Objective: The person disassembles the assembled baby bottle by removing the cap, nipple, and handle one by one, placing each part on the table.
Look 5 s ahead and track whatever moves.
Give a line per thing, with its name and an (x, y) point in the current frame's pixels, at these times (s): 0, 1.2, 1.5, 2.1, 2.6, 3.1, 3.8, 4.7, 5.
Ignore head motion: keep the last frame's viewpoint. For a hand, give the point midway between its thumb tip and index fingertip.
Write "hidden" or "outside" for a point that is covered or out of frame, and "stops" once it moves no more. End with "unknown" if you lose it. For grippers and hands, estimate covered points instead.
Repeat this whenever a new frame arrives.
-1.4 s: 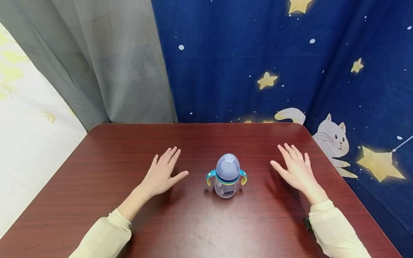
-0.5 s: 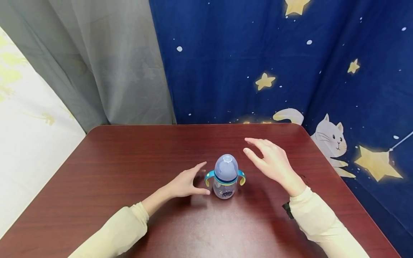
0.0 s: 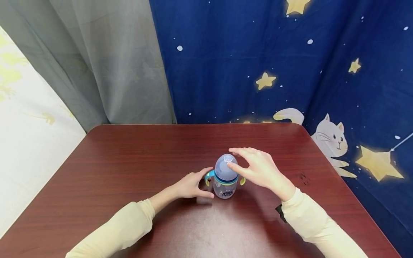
translucent dome bottle cap: (226, 166) (230, 165) (233, 161) (236, 159) (235, 164) (239, 178) (244, 182) (263, 162) (265, 157)
bottle nipple with dark blue collar: (226, 175) (228, 174) (229, 168) (230, 167) (228, 172) (232, 180) (235, 183) (225, 175) (224, 173)
clear baby bottle with turquoise handles: (225, 187) (223, 188) (219, 183) (214, 183) (210, 185) (210, 189) (212, 190) (202, 184) (201, 183)
left hand: (210, 182) (216, 186) (215, 182) (212, 183) (211, 185) (209, 190) (211, 192) (200, 186) (200, 185)
right hand: (225, 158) (223, 166) (227, 161) (231, 159) (231, 166) (228, 180) (232, 185) (252, 165) (255, 161)

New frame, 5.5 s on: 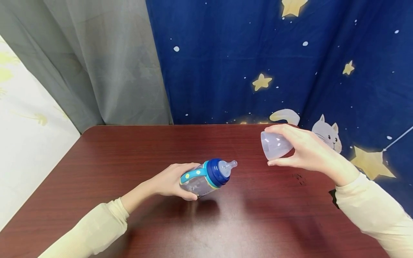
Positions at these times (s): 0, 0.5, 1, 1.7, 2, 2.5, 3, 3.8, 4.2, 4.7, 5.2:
translucent dome bottle cap: (276, 145) (285, 140) (290, 140) (291, 145) (290, 146) (288, 150) (285, 153) (280, 161) (280, 168) (279, 172) (279, 175)
right hand: (265, 149) (274, 144) (279, 143) (280, 147) (280, 149) (279, 152) (276, 156) (274, 163) (274, 169) (273, 173) (274, 177)

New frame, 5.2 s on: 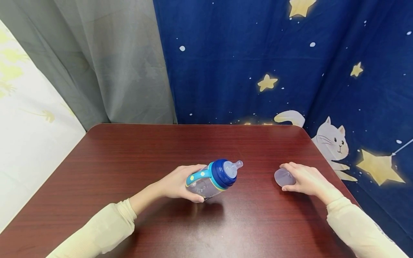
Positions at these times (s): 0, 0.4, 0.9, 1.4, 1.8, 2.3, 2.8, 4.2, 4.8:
right hand: (279, 179) (279, 182) (277, 184) (276, 183) (277, 179) (275, 155) (264, 144) (220, 171) (219, 176)

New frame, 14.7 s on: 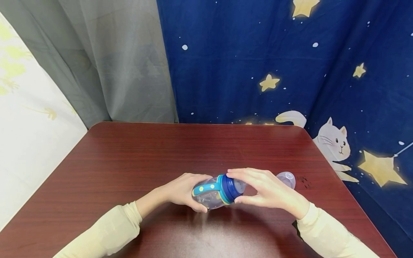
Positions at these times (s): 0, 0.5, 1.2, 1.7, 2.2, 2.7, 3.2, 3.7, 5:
bottle nipple with dark blue collar: (234, 186) (234, 186) (234, 186) (234, 186) (234, 187) (234, 187) (233, 187) (236, 185) (243, 172)
right hand: (228, 190) (228, 187) (227, 188) (228, 188) (227, 188) (227, 191) (227, 192) (229, 191) (235, 177)

